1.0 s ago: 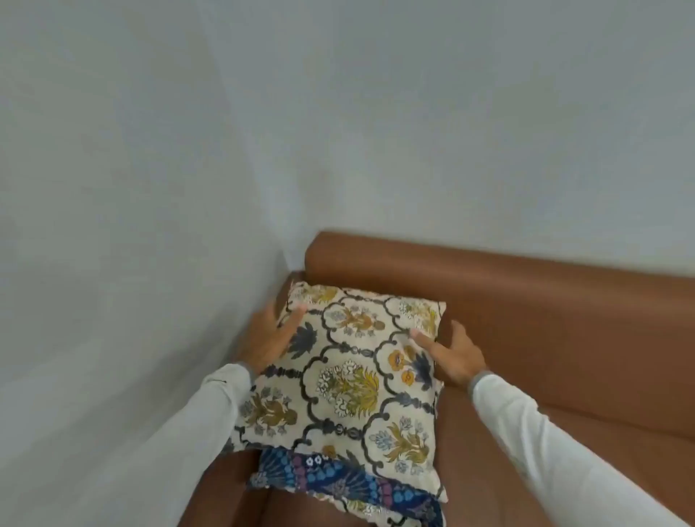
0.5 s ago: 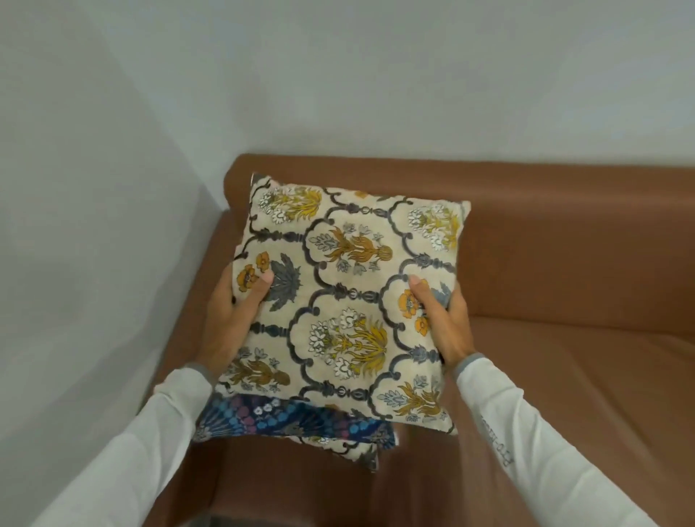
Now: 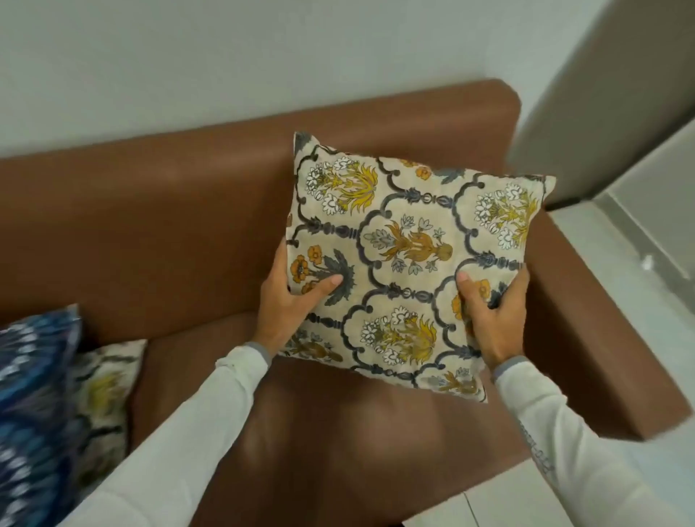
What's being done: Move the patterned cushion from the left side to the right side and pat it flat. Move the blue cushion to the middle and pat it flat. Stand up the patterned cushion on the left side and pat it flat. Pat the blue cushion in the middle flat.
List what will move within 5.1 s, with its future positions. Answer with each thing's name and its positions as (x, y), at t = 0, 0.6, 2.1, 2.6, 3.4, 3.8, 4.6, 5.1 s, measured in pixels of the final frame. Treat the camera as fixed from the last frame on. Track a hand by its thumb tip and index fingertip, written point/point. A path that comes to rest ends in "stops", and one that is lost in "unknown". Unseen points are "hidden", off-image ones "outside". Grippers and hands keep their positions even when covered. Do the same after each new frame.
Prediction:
cream floral patterned cushion: (404, 269) (479, 269) (501, 259) stops
blue fan-patterned cushion: (33, 413) hidden (101, 361) (249, 318) (253, 319) (253, 319) (253, 319) (267, 313)
cream floral patterned cushion: (105, 404) (105, 404) (105, 404) (105, 404) (132, 431) (151, 401) outside outside
left hand: (341, 280)/(306, 236) (459, 275)/(416, 235) (19, 427)/outside (222, 364)/(159, 320) outside outside outside (170, 317)/(148, 307)
right hand: (459, 273)/(505, 251) (523, 281)/(585, 254) (118, 372)/(186, 290) (261, 339)/(300, 274) (20, 446)/(56, 377) (20, 433)/(64, 373) outside (275, 260)/(326, 249)

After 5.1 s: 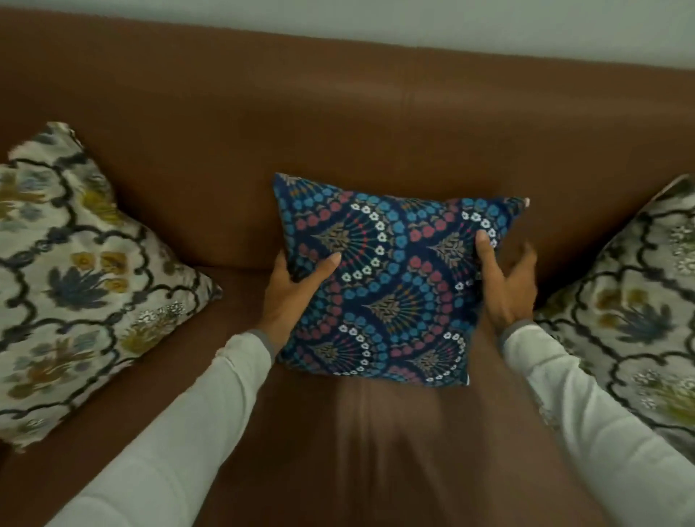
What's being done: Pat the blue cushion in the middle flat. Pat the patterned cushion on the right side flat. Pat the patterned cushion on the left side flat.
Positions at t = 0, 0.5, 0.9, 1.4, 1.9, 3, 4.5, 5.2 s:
cream floral patterned cushion: (641, 315) (641, 315) (641, 315) (641, 315) (558, 316) (576, 322) hidden hidden
blue fan-patterned cushion: (389, 286) (382, 258) (378, 257) (332, 251) stops
cream floral patterned cushion: (81, 288) (81, 288) (81, 288) (81, 288) hidden hidden (138, 287) (133, 285)
left hand: (344, 255)/(297, 237) (337, 249)/(298, 224) (354, 249)/(280, 208) (636, 315)/(608, 234) outside/(652, 233) outside outside outside
right hand: (474, 229)/(506, 237) (457, 228)/(467, 221) (463, 247)/(493, 226) (672, 308)/outside outside outside (13, 264)/(75, 198) outside

